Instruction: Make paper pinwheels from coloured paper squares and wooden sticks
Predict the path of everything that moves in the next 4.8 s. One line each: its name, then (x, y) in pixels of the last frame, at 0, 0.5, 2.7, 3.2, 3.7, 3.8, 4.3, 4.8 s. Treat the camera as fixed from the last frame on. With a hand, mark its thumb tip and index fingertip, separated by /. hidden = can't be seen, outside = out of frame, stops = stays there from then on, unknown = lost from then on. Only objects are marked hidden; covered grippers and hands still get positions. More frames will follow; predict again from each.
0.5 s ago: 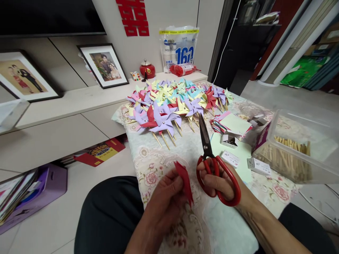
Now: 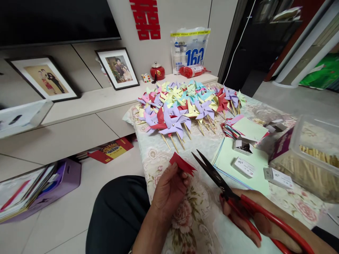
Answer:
red-handled scissors: (232, 188) (239, 212) hidden hidden (236, 210) (242, 203) (189, 197) (176, 182)
red paper square: (182, 164) (183, 168) (179, 172) (181, 172) (185, 173) (185, 172) (186, 151) (209, 143)
left hand: (179, 164)/(178, 163) (180, 167)/(179, 166) (179, 170)/(177, 166) (184, 171)/(181, 168) (186, 170)/(183, 168) (184, 170)/(181, 167) (183, 150)/(180, 158) (208, 141)/(206, 149)

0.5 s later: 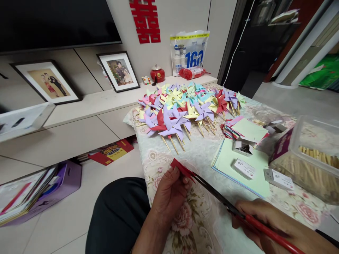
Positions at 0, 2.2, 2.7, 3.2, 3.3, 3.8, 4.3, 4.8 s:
red-handled scissors: (239, 214) hidden hidden (236, 211) (242, 204) (189, 199) (176, 184) (176, 184)
red paper square: (183, 169) (178, 173) (181, 173) (184, 174) (185, 173) (186, 152) (209, 145) (208, 147)
left hand: (180, 168)/(178, 168) (179, 171)/(176, 168) (184, 172)/(180, 169) (185, 172)/(183, 170) (183, 171)/(181, 168) (182, 151)/(179, 159) (208, 143)/(205, 150) (207, 145)/(206, 149)

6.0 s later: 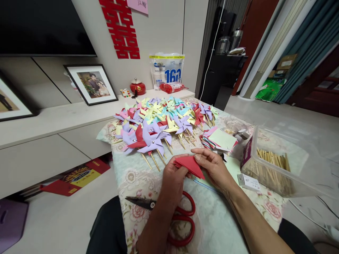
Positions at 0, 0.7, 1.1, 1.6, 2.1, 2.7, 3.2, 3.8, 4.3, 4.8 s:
red paper square: (190, 165) (188, 167) (192, 165) (197, 170) (199, 172) (201, 173) (200, 174) (199, 175) (191, 167) (191, 167)
right hand: (195, 156)/(192, 152) (192, 164)/(189, 152) (198, 158)/(192, 152) (202, 158)/(195, 155) (203, 157)/(195, 154) (207, 159)/(197, 156) (209, 162)/(196, 155) (205, 165)/(196, 155) (210, 167)/(193, 153) (204, 176)/(193, 154)

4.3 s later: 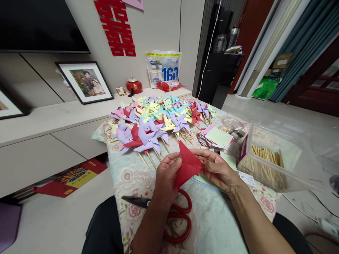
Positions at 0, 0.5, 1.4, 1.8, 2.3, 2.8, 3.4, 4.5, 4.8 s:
red paper square: (188, 165) (187, 165) (188, 165) (191, 159) (192, 156) (185, 161) (187, 162) (202, 181) (205, 186)
left hand: (185, 158)/(181, 154) (185, 159)/(181, 154) (185, 159)/(182, 155) (183, 156)/(184, 150) (199, 168)/(192, 152) (186, 157)/(184, 153) (188, 161)/(183, 154) (183, 156)/(199, 161) (202, 179)/(205, 166)
right hand: (206, 164)/(189, 151) (199, 173)/(189, 152) (197, 173)/(189, 153) (199, 166)/(194, 150) (199, 164)/(195, 150) (198, 168)/(192, 152) (201, 153)/(195, 149) (200, 170)/(193, 151) (196, 171)/(190, 152)

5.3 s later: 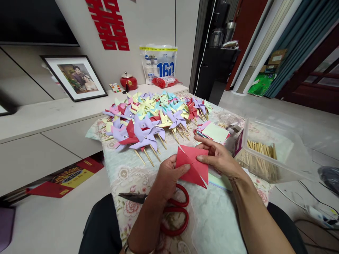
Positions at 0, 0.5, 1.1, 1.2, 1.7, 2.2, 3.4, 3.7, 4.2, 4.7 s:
red paper square: (192, 166) (190, 167) (168, 153) (167, 154) (170, 155) (173, 153) (179, 152) (174, 156) (174, 157) (178, 157)
left hand: (193, 165)/(193, 155) (193, 164)/(193, 159) (173, 151)/(171, 150) (172, 152)/(169, 150) (173, 152)/(171, 153) (176, 151)/(171, 145) (179, 153)/(181, 153) (179, 154)/(178, 154) (182, 157)/(178, 149) (183, 157)/(180, 149)
right hand: (197, 158)/(194, 138) (192, 158)/(190, 140) (184, 168)/(173, 169) (185, 167)/(173, 167) (187, 163)/(179, 163) (179, 165)/(181, 161) (187, 164)/(181, 163) (189, 168)/(175, 166) (192, 162)/(183, 158) (192, 165)/(185, 156)

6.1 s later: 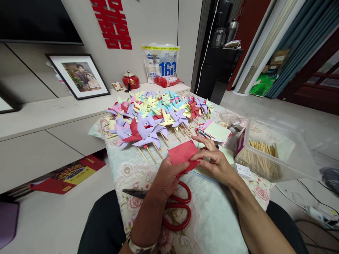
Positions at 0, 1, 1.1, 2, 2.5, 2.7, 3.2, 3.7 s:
left hand: (193, 162)/(190, 152) (192, 162)/(191, 158) stops

